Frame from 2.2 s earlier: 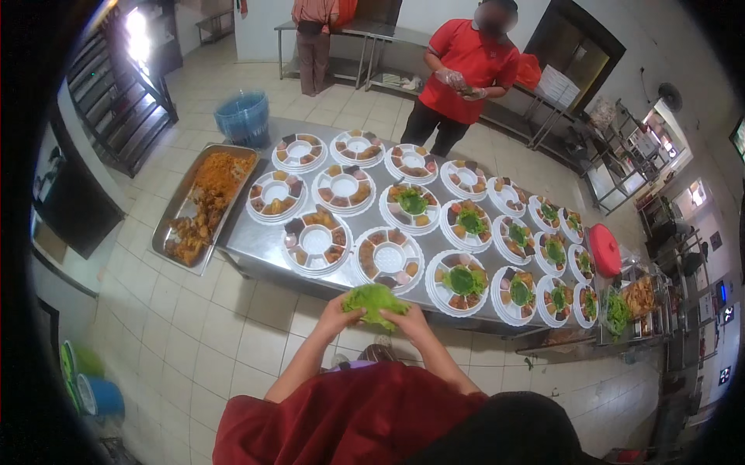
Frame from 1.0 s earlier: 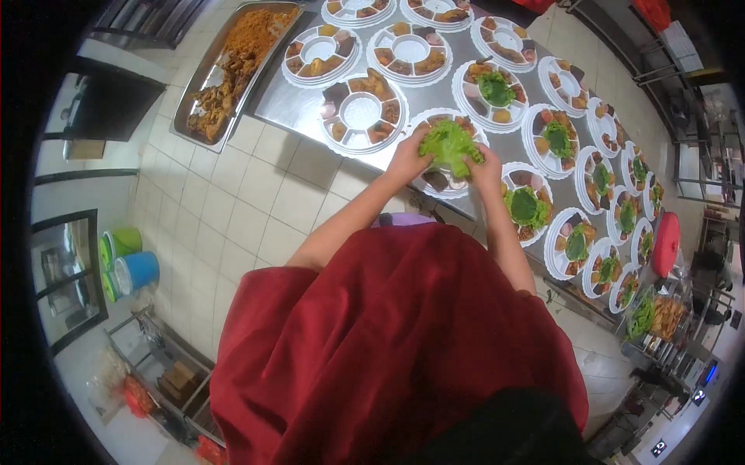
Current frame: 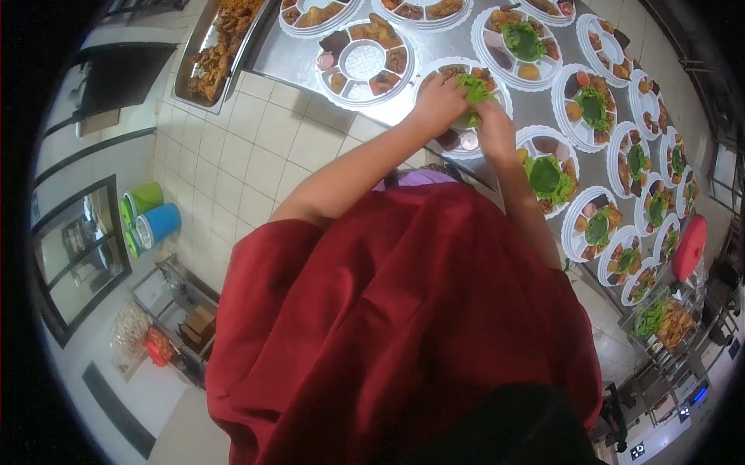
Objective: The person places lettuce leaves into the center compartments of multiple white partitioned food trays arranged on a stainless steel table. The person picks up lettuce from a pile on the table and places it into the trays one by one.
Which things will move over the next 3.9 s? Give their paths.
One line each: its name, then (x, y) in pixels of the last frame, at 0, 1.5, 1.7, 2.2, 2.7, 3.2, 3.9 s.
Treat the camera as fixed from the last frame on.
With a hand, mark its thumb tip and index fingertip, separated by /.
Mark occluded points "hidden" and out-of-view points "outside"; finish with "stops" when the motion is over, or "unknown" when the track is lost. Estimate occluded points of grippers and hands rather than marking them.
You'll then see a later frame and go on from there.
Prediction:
left hand: (453, 107)/(457, 106) (451, 123)/(449, 109) (454, 125)/(450, 111) (457, 130)/(458, 117) (454, 116)/(459, 99) (442, 131)/(445, 116) (455, 110)/(453, 105)
right hand: (483, 114)/(476, 107) (472, 119)/(463, 114) (474, 108)/(462, 98) (475, 98)/(465, 90) (474, 109)/(474, 109) (492, 113)/(490, 108) (490, 269)/(492, 264)

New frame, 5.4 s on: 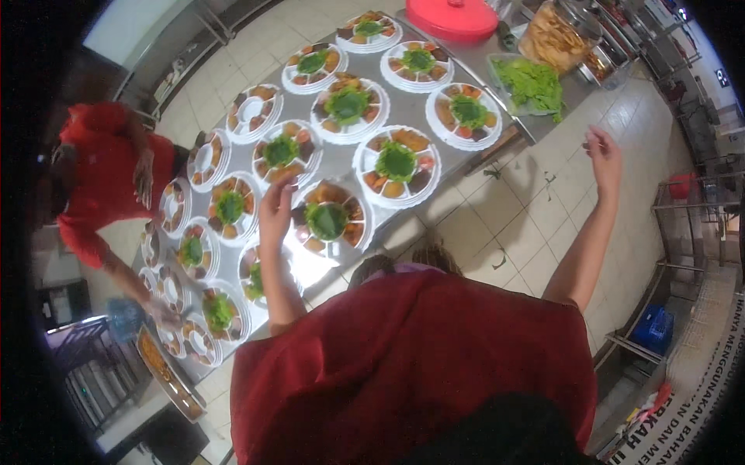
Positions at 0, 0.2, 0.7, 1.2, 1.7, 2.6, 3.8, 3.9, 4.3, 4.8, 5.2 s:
green lettuce leaf: hidden hidden (527, 82) (539, 67) (531, 88) (382, 304) (291, 377) (276, 372) (243, 362) (235, 353) (234, 351)
round dark green banana leaf: hidden hidden hidden hidden hidden (243, 241) (243, 241) (243, 241) (267, 239) (282, 231) (291, 228)
left hand: (287, 187)/(290, 175) (288, 188)/(287, 177) (335, 217)/(324, 209) (368, 185)/(359, 176) (375, 188)/(365, 181) (374, 325)/(364, 319) (286, 382)/(287, 378) (268, 380)/(271, 373) (237, 367)/(242, 365) (230, 357)/(233, 354) (227, 356)/(231, 351)
right hand: (591, 135)/(591, 127) (569, 105)/(568, 100) (524, 88)/(527, 94) (550, 66)/(548, 64) (541, 79)/(538, 72) (385, 293)/(362, 290) (281, 382)/(284, 376) (266, 372)/(270, 369) (228, 309)/(226, 306) (231, 315)/(229, 308) (233, 310)/(230, 301)

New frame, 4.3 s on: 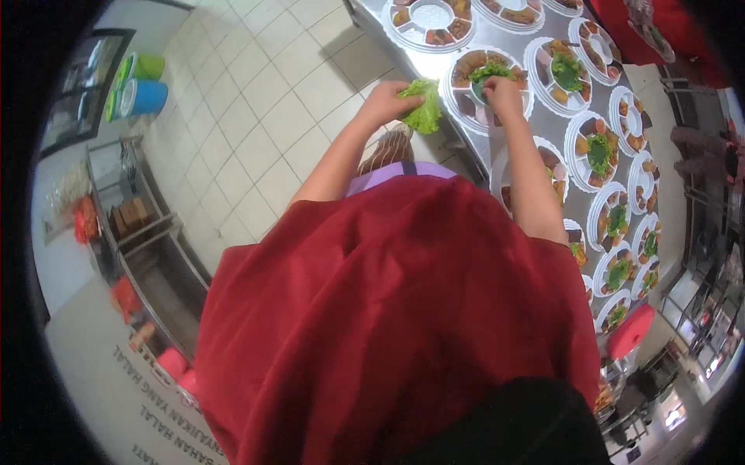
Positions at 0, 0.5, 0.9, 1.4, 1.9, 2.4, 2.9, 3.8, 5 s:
green lettuce leaf: (423, 106) (427, 86) (429, 84) (425, 81) (457, 94) (498, 106) (500, 102) (481, 95) (485, 100)
round dark green banana leaf: (485, 87) (493, 110) (495, 119) (497, 124) (519, 138) (529, 207) (526, 126) (491, 113) (478, 107)
left hand: (421, 100)/(415, 100) (426, 80)/(423, 79) (429, 76)/(426, 76) (426, 73)/(423, 73) (457, 84)/(456, 81) (481, 90)/(483, 89) (475, 104)/(489, 96) (454, 99)/(461, 91) (480, 110)/(485, 94)
right hand: (486, 90)/(488, 86) (479, 94)/(488, 93) (481, 93)/(492, 92) (489, 99)/(505, 95) (531, 103)/(538, 108) (552, 185)/(556, 186) (545, 109)/(547, 110) (511, 90)/(515, 90) (492, 99)/(490, 90)

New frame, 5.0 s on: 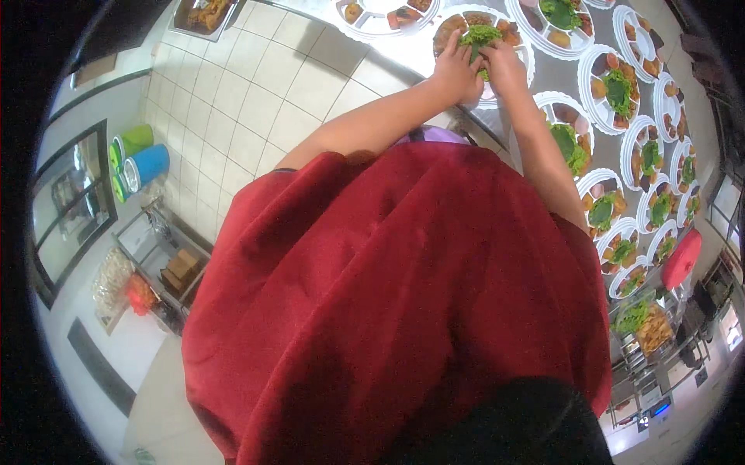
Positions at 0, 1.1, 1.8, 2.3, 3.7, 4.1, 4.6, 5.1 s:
green lettuce leaf: (481, 63) (487, 61) (503, 66) (502, 69) (503, 55) (486, 42) (485, 55) (485, 55)
round dark green banana leaf: (476, 51) (484, 53) (486, 55) (488, 59) (488, 35) (477, 26) hidden hidden
left hand: (479, 78)/(478, 56) (472, 78)/(471, 57) (492, 91)/(492, 61) (484, 100)/(495, 68) (499, 61)/(467, 44) (490, 34)/(467, 33) (601, 127)/(605, 115) (620, 308)/(635, 308)
right hand: (488, 61)/(483, 51) (506, 74)/(491, 59) (552, 183)/(546, 163) (516, 223)/(516, 200) (457, 328)/(460, 321) (484, 330)/(489, 321) (484, 308)/(486, 302) (525, 330)/(526, 326)

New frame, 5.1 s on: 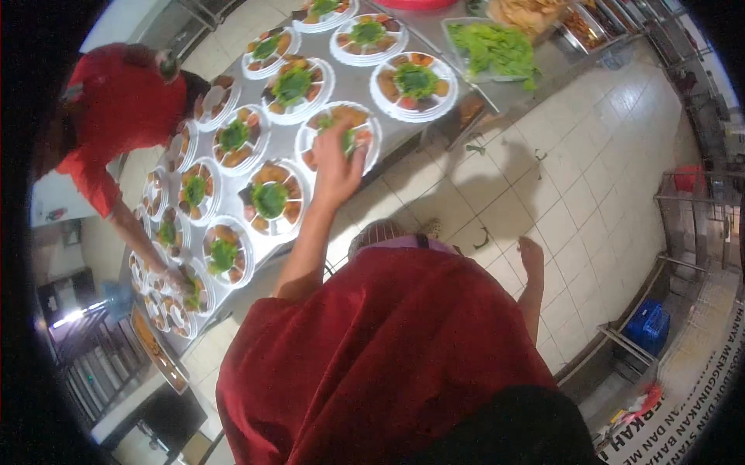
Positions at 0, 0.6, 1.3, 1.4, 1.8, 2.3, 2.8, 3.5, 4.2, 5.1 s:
green lettuce leaf: hidden hidden hidden hidden (505, 21) (536, 58) (525, 73) (517, 75) (499, 97) (495, 89)
left hand: (360, 149)/(349, 121) (470, 99)/(475, 84) (499, 75)/(493, 68) (501, 77)/(495, 71) (512, 58)/(501, 43) (528, 57)/(525, 67) (534, 80)/(525, 83) (513, 68)/(511, 68) (498, 83)/(489, 93) (492, 74)/(485, 83)
right hand: (522, 242)/(521, 237) (535, 72)/(537, 78) (503, 29)/(500, 25) (500, 25)/(499, 21) (512, 8)/(508, 10) (538, 54)/(528, 53) (517, 52)/(510, 50) (532, 41)/(525, 35) (509, 65)/(503, 56) (511, 30)/(509, 24)

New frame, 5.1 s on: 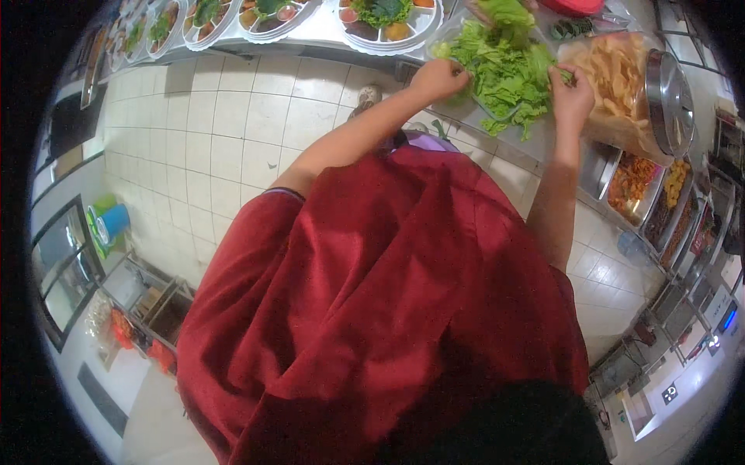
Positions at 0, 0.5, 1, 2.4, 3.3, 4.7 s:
green lettuce leaf: (459, 90) hidden hidden (439, 103) (482, 112) (276, 287)
green lettuce leaf: hidden hidden (565, 77) (539, 89) (527, 117) (397, 144)
left hand: (471, 75)/(460, 77) (471, 83)/(455, 55) (489, 83)/(481, 64) (452, 80)/(455, 79) (495, 119)/(489, 111) (269, 281)/(273, 277)
right hand: (551, 69)/(559, 66) (549, 89)/(556, 89) (584, 81)/(582, 76) (556, 81)/(556, 77) (522, 124)/(513, 116) (392, 144)/(397, 146)

